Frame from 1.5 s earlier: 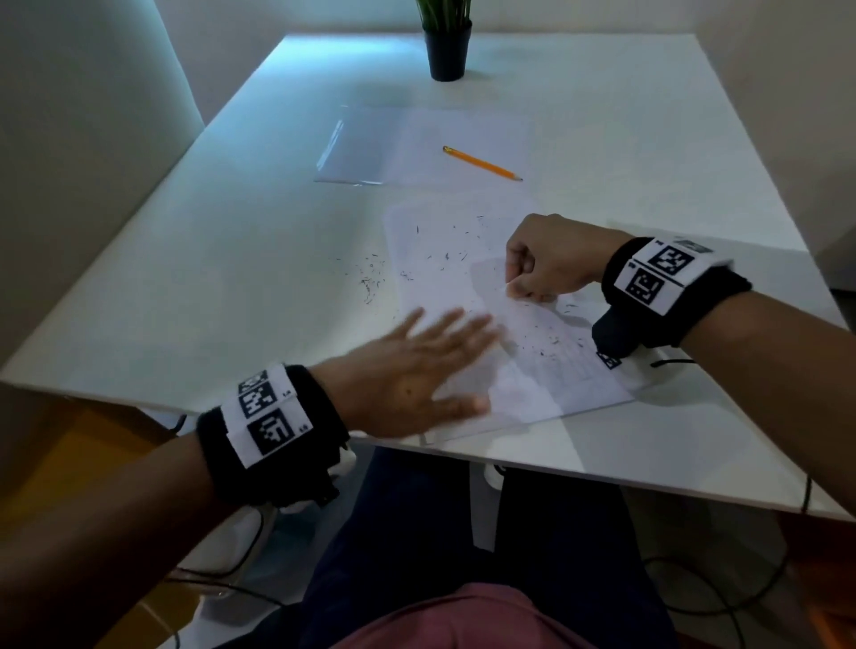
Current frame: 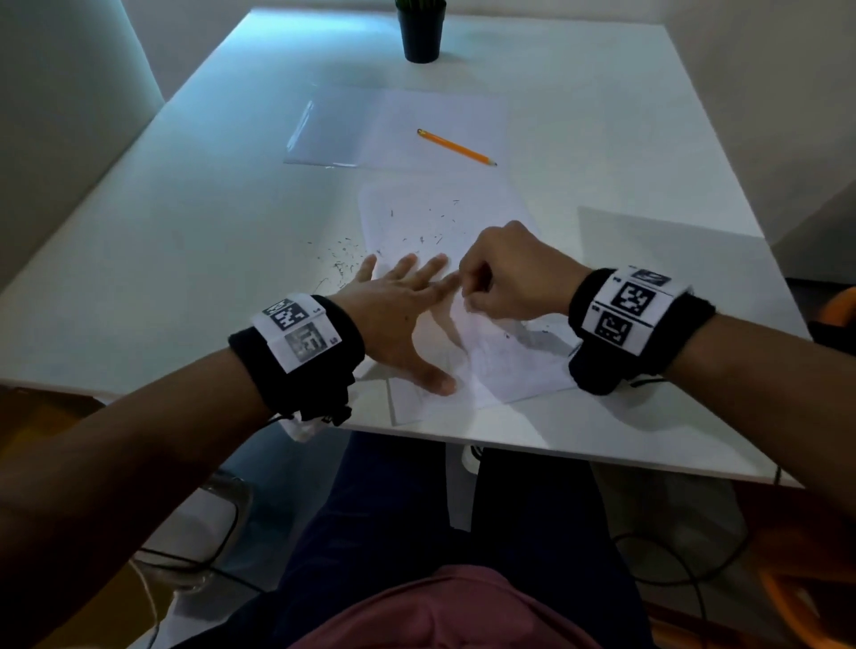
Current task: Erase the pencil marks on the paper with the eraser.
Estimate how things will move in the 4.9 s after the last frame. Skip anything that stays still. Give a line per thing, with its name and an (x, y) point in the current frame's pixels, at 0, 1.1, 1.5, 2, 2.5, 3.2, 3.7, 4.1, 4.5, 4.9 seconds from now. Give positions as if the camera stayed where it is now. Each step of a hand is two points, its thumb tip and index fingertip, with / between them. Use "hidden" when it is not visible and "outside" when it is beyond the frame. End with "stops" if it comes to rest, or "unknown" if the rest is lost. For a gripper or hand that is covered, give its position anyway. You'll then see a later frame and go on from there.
white paper sheet with pencil marks: (461, 284) (461, 284) (461, 284) (461, 284) (461, 284) (465, 267) stops
small white eraser: (468, 306) (473, 320) hidden hidden hidden (479, 294) (477, 294) (468, 301) (408, 307) (402, 317)
left hand: (453, 392)/(461, 270) (456, 388)/(459, 267) (459, 390)/(460, 267) (460, 393)/(464, 279) (454, 399)/(465, 283) (435, 443)/(453, 355) (420, 372)/(375, 297) (417, 385)/(409, 287) (403, 379)/(392, 270) (404, 382)/(394, 270)
right hand: (473, 303)/(475, 311) (477, 318)/(481, 321) (458, 359)/(465, 370) (456, 349)/(451, 358) (448, 344)/(450, 351) (476, 289)/(481, 283) (476, 289)/(482, 285) (471, 291)/(484, 290) (407, 302)/(409, 300) (403, 313)/(405, 317)

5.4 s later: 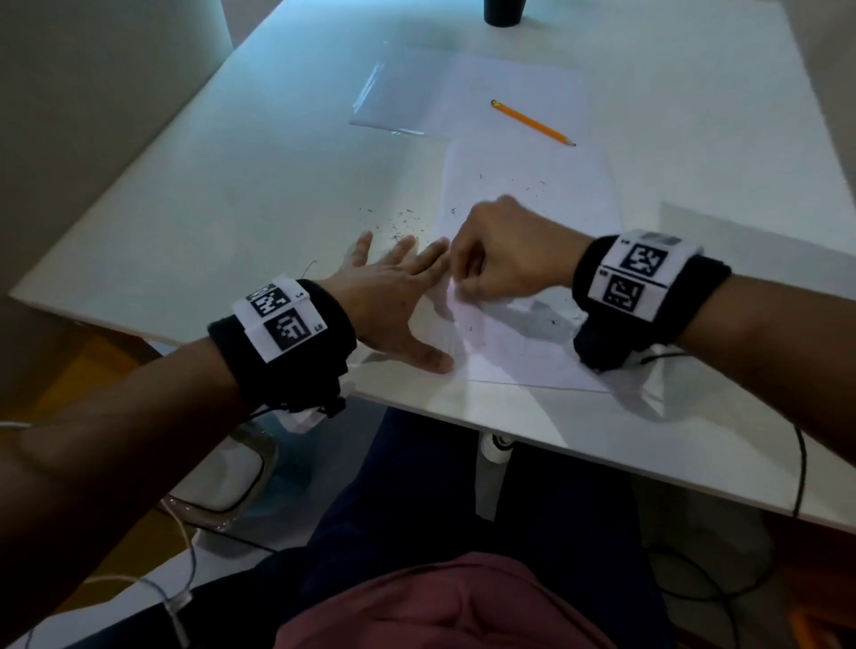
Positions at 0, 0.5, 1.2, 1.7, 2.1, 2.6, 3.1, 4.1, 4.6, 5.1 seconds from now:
white paper sheet with pencil marks: (535, 254) (535, 254) (535, 254) (535, 254) (535, 254) (535, 254) (535, 254) (480, 247) stops
small white eraser: (459, 296) (459, 300) (460, 305) (462, 312) (464, 317) (467, 324) (507, 305) (581, 333) (561, 324) (572, 323)
left hand: (456, 368)/(457, 249) (457, 369)/(466, 258) (459, 370)/(456, 249) (459, 375)/(456, 250) (456, 378)/(457, 257) (454, 379)/(453, 249) (455, 376)/(454, 249) (496, 351)/(554, 289) (530, 371)/(571, 278) (530, 373)/(580, 270)
right hand: (462, 296)/(459, 297) (450, 325)/(445, 329) (463, 304)/(458, 309) (460, 328)/(457, 331) (453, 331)/(448, 334) (463, 324)/(463, 326) (503, 300)/(508, 298) (575, 328)/(584, 324) (558, 320)/(566, 321) (579, 321)/(580, 324)

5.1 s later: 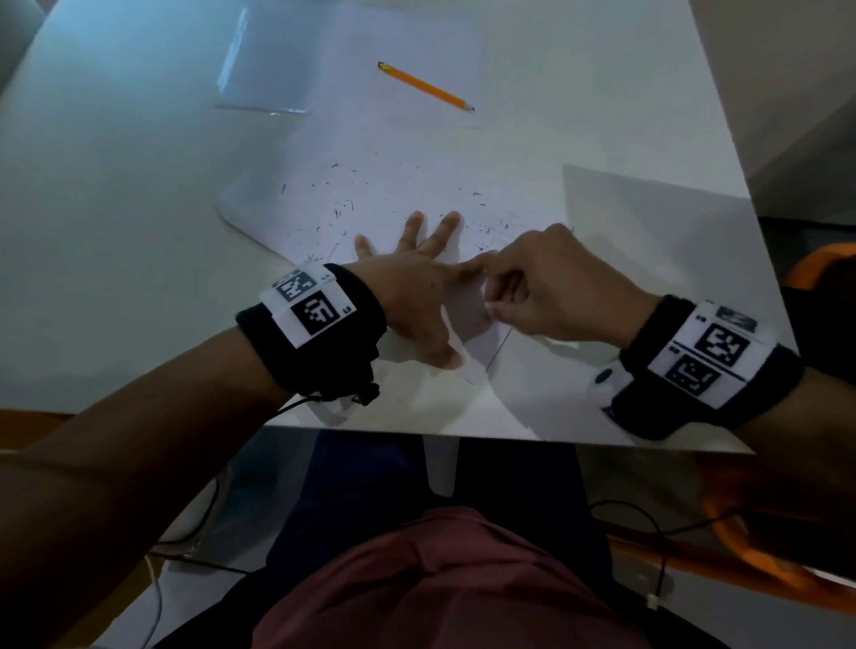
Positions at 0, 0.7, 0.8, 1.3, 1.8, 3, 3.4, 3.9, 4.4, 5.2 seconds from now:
white paper sheet with pencil marks: (393, 237) (393, 237) (393, 237) (393, 237) (393, 237) (402, 228) (425, 236) (473, 221) (466, 227) (466, 227)
small white eraser: (491, 312) hidden hidden hidden (499, 296) (480, 319) (485, 338) (433, 307) (469, 335) (448, 268)
left hand: (457, 368)/(493, 252) (453, 369)/(498, 251) (452, 372)/(498, 249) (452, 373)/(497, 251) (453, 369)/(496, 250) (472, 297)/(472, 248) (482, 337)/(480, 328) (430, 309)/(428, 301) (459, 326)/(467, 329) (443, 265)/(449, 268)
right hand: (496, 310)/(497, 314) (495, 320)/(503, 325) (489, 335)/(502, 337) (491, 332)/(499, 337) (504, 291)/(513, 298) (522, 327)/(543, 256) (508, 327)/(516, 270) (493, 329)/(470, 248) (483, 334)/(451, 237) (483, 342)/(449, 248)

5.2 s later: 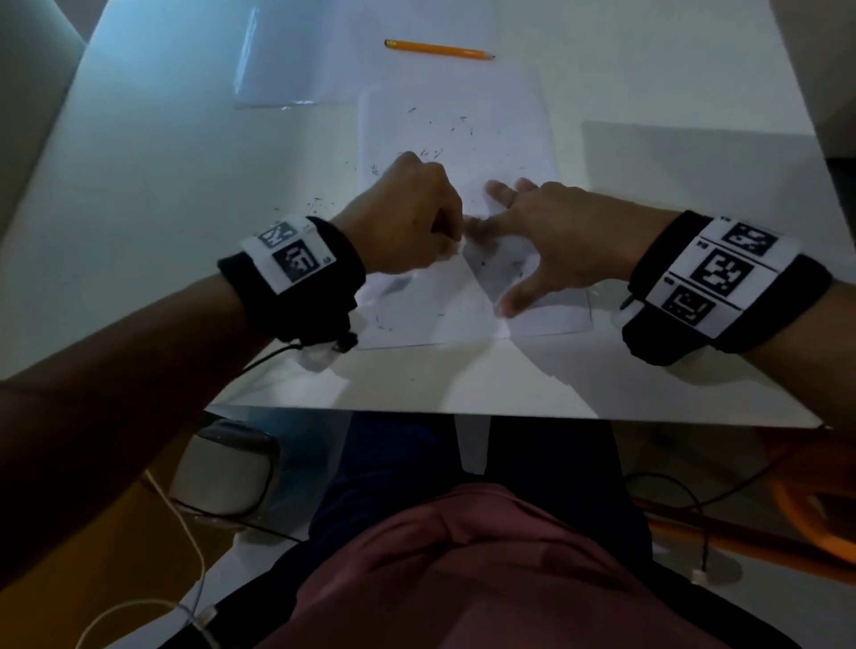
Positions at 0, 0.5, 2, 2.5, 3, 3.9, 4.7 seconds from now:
small white eraser: (457, 245) (467, 313) (435, 249) (433, 242) (431, 254) (422, 290) (448, 252)
left hand: (452, 242)/(459, 245) (459, 299)/(465, 303) (428, 244)/(434, 244) (426, 243)/(434, 246) (426, 251)/(431, 253) (415, 285)/(420, 287) (435, 245)/(446, 249)
right hand: (498, 319)/(460, 224) (494, 319)/(458, 220) (480, 290)/(451, 203) (478, 289)/(448, 201) (478, 301)/(450, 219) (477, 301)/(456, 218) (488, 281)/(448, 201)

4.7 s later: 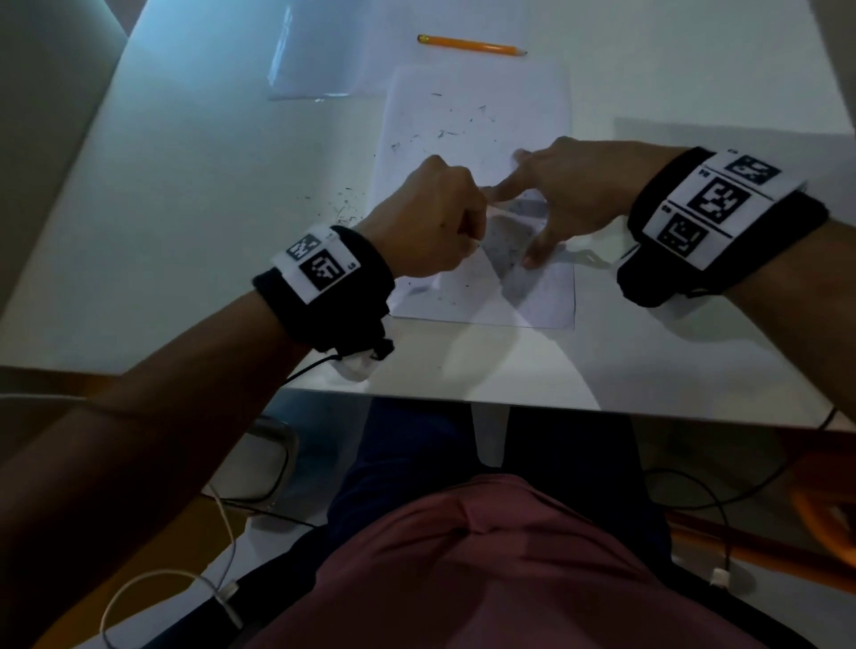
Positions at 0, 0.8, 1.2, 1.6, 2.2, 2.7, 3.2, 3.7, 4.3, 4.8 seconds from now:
small white eraser: (476, 244) (481, 242) (472, 276) (466, 308) (469, 234) (486, 250) (481, 268) (491, 283) (487, 294) (480, 255)
left hand: (464, 236)/(475, 241) (475, 239)/(483, 241) (463, 270)/(471, 270) (459, 298)/(467, 301) (465, 231)/(476, 231) (479, 242)/(489, 248) (472, 258)/(479, 268) (481, 275)/(485, 286) (481, 292)/(485, 287) (478, 251)/(474, 254)
right hand: (515, 273)/(476, 194) (516, 276)/(485, 201) (526, 281)/(482, 198) (530, 292)/(478, 192) (531, 291)/(483, 200) (535, 290)/(489, 204) (530, 290)/(482, 199) (530, 294)/(481, 202) (517, 288)/(475, 188) (517, 277)/(493, 190)

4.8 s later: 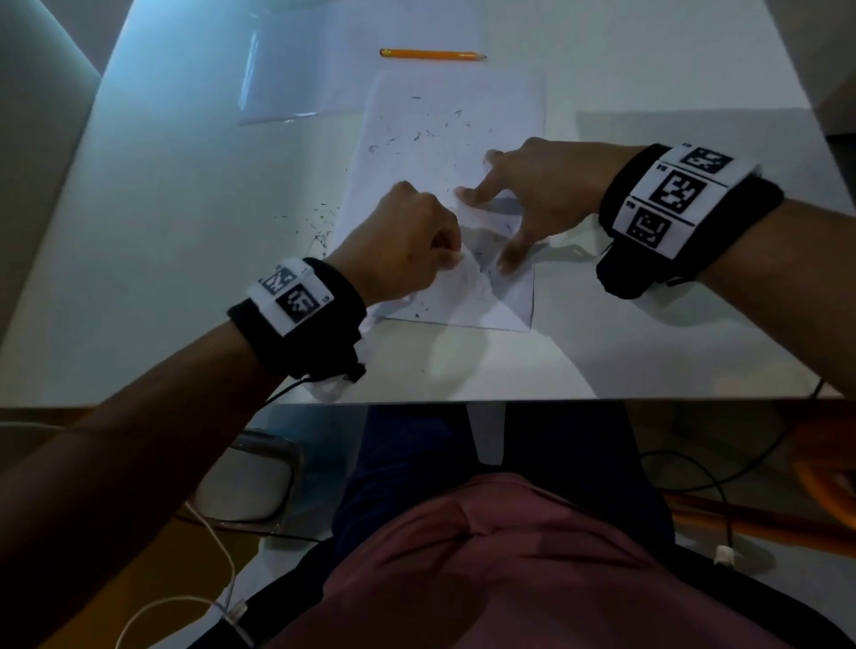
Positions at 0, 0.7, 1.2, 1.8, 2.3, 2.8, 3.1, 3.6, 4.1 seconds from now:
small white eraser: (456, 257) (453, 285) (457, 241) (474, 257) (476, 266) (475, 264) (466, 253) (461, 237) (473, 239)
left hand: (453, 253)/(450, 257) (446, 277)/(452, 281) (455, 237)/(458, 239) (470, 251)/(474, 256) (470, 257)/(471, 261) (466, 256)/(461, 265) (459, 249)/(459, 256) (462, 232)/(463, 236) (467, 229)/(470, 236)

